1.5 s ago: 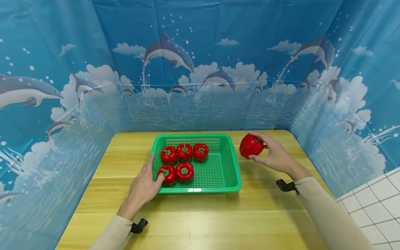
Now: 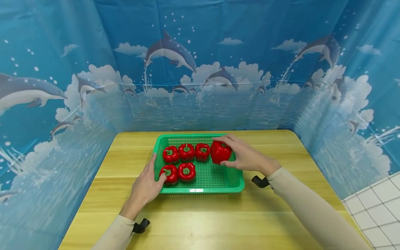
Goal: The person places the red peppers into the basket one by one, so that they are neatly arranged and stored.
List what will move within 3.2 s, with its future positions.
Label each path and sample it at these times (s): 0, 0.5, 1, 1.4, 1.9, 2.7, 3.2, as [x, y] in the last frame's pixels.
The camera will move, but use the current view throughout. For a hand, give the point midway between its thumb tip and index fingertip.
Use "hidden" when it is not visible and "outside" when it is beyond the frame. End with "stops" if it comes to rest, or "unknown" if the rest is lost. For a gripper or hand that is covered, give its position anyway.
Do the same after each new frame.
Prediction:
red bell pepper: [221, 152] [212, 158] [207, 163] [202, 166] [203, 166] [206, 165] [206, 166]
right hand: [222, 151] [212, 156] [209, 163] [208, 166] [208, 164] [210, 162] [215, 160]

